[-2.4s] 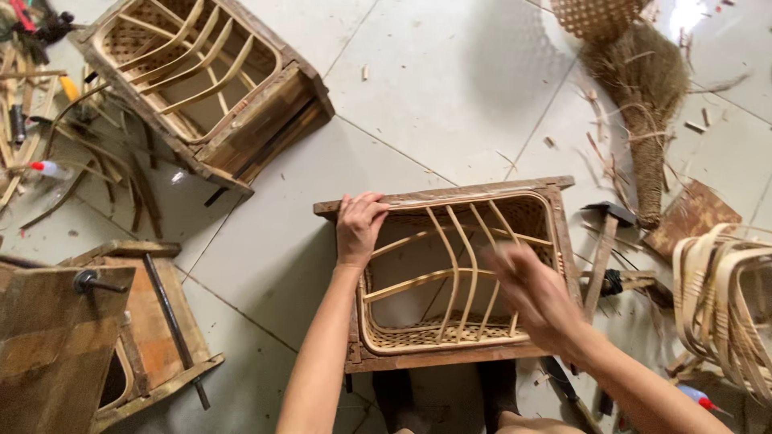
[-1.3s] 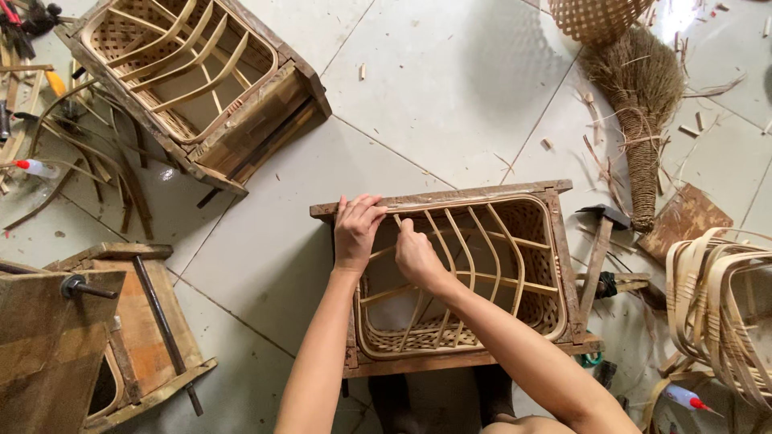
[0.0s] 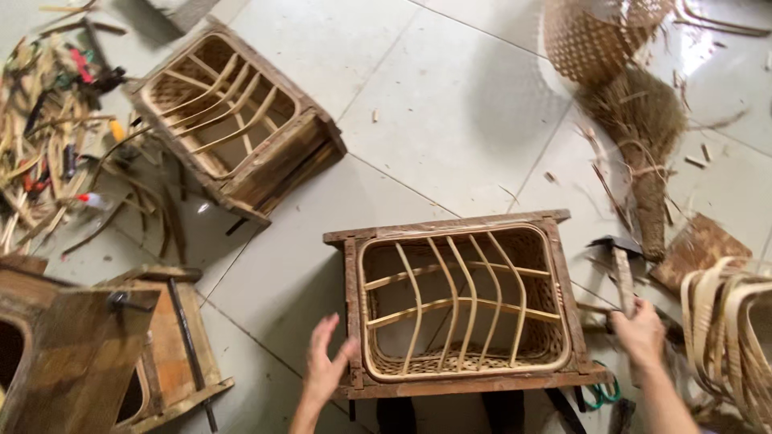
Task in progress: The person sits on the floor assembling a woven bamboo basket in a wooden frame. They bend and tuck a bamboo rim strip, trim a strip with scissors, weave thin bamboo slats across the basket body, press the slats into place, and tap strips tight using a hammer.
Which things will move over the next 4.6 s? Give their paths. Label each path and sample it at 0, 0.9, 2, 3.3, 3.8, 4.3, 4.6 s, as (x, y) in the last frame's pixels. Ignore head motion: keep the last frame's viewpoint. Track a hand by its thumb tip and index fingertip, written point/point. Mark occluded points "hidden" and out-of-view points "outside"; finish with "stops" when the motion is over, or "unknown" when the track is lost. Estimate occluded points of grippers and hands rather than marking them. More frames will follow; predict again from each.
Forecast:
hammer with wooden handle: (622, 277) (411, 259) (584, 257) (504, 400) (445, 398) (407, 380) (469, 394)
left hand: (357, 340)/(338, 315) (377, 355)/(354, 327) (364, 356)/(347, 339) (367, 354)/(349, 336) (345, 339)/(350, 335) (340, 339)/(352, 336) (376, 361)/(353, 334)
right hand: (610, 306)/(632, 292) (451, 288)/(438, 259) (594, 302)/(604, 272) outside/(553, 413) (503, 411)/(479, 382) (474, 398)/(444, 368) (533, 420)/(504, 385)

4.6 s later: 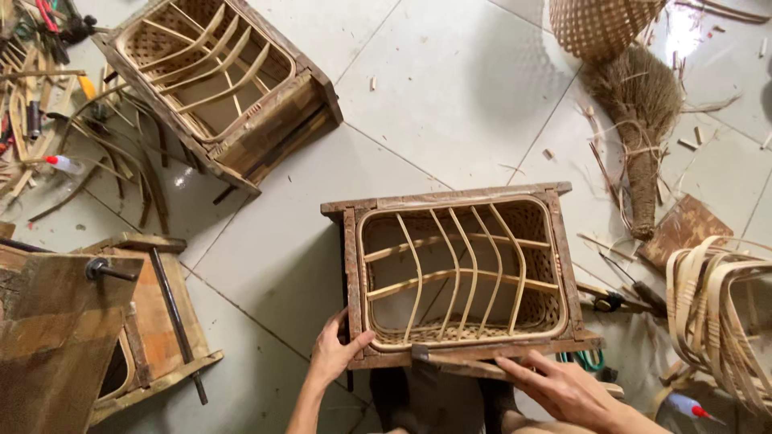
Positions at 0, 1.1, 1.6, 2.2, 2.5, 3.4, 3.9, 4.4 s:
wooden mould frame with woven basket: (458, 277) (458, 276) (458, 275) (443, 276) (441, 278) (443, 276) (449, 290) (439, 268)
hammer with wooden handle: (464, 365) (402, 245) (440, 214) (522, 223) (573, 237) (603, 245) (592, 248) (592, 248)
left hand: (370, 335)/(347, 308) (368, 327)/(347, 307) (366, 327)/(344, 307) (357, 322)/(338, 312) (357, 318)/(335, 311) (343, 293)/(342, 279) (340, 292)/(338, 281) (301, 293)/(297, 278)
right hand: (526, 389)/(499, 357) (446, 272)/(432, 247) (477, 248)/(467, 218) (553, 265)/(554, 235) (593, 286)/(602, 256) (610, 276)/(625, 256) (551, 271)/(546, 264) (593, 263)/(581, 252)

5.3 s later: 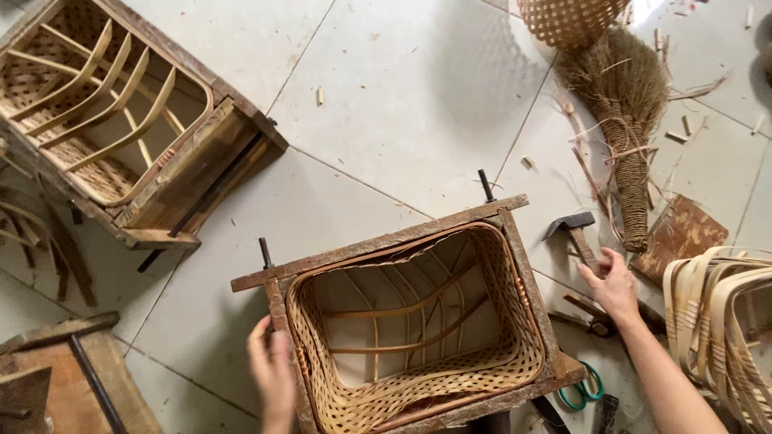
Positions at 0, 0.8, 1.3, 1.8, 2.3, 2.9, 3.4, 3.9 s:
hammer with wooden handle: (585, 251) (653, 330) (505, 383) (477, 380) (404, 389) (404, 309) (446, 305) (582, 231)
left hand: (285, 337)/(263, 324) (304, 331)/(264, 314) (307, 333)/(267, 314) (298, 329)/(269, 309) (300, 326)/(276, 309) (301, 322)/(278, 305) (299, 321)/(275, 305) (286, 336)/(282, 320)
right hand: (576, 263)/(600, 243) (694, 316)/(680, 343) (472, 374)/(485, 378) (434, 383)/(443, 379) (375, 402)/(380, 391) (356, 326)/(362, 313) (404, 335)/(401, 306) (570, 231)/(581, 226)

